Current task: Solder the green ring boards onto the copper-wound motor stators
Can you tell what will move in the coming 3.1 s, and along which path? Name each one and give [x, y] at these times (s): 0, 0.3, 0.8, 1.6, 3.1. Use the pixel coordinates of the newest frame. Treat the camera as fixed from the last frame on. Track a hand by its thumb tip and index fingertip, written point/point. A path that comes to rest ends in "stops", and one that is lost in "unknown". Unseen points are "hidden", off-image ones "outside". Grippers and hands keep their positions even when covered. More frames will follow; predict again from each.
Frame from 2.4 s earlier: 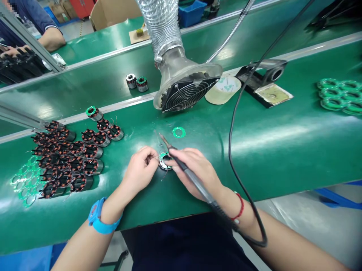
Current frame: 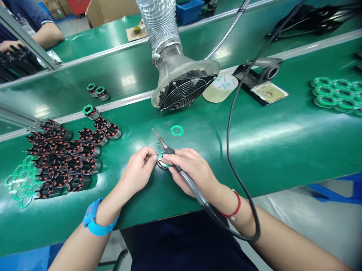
soldering iron with gray and black handle: [182, 172] [200, 166] [212, 173] [187, 160] [186, 158]
left hand: [157, 157]/[156, 162] [155, 156]/[154, 163] [152, 158]/[152, 163] [163, 166]/[160, 151] [169, 167]/[166, 149]
right hand: [173, 167]/[162, 158] [185, 163]/[179, 153] [194, 169]/[186, 165] [173, 161]/[172, 142] [173, 159]/[173, 143]

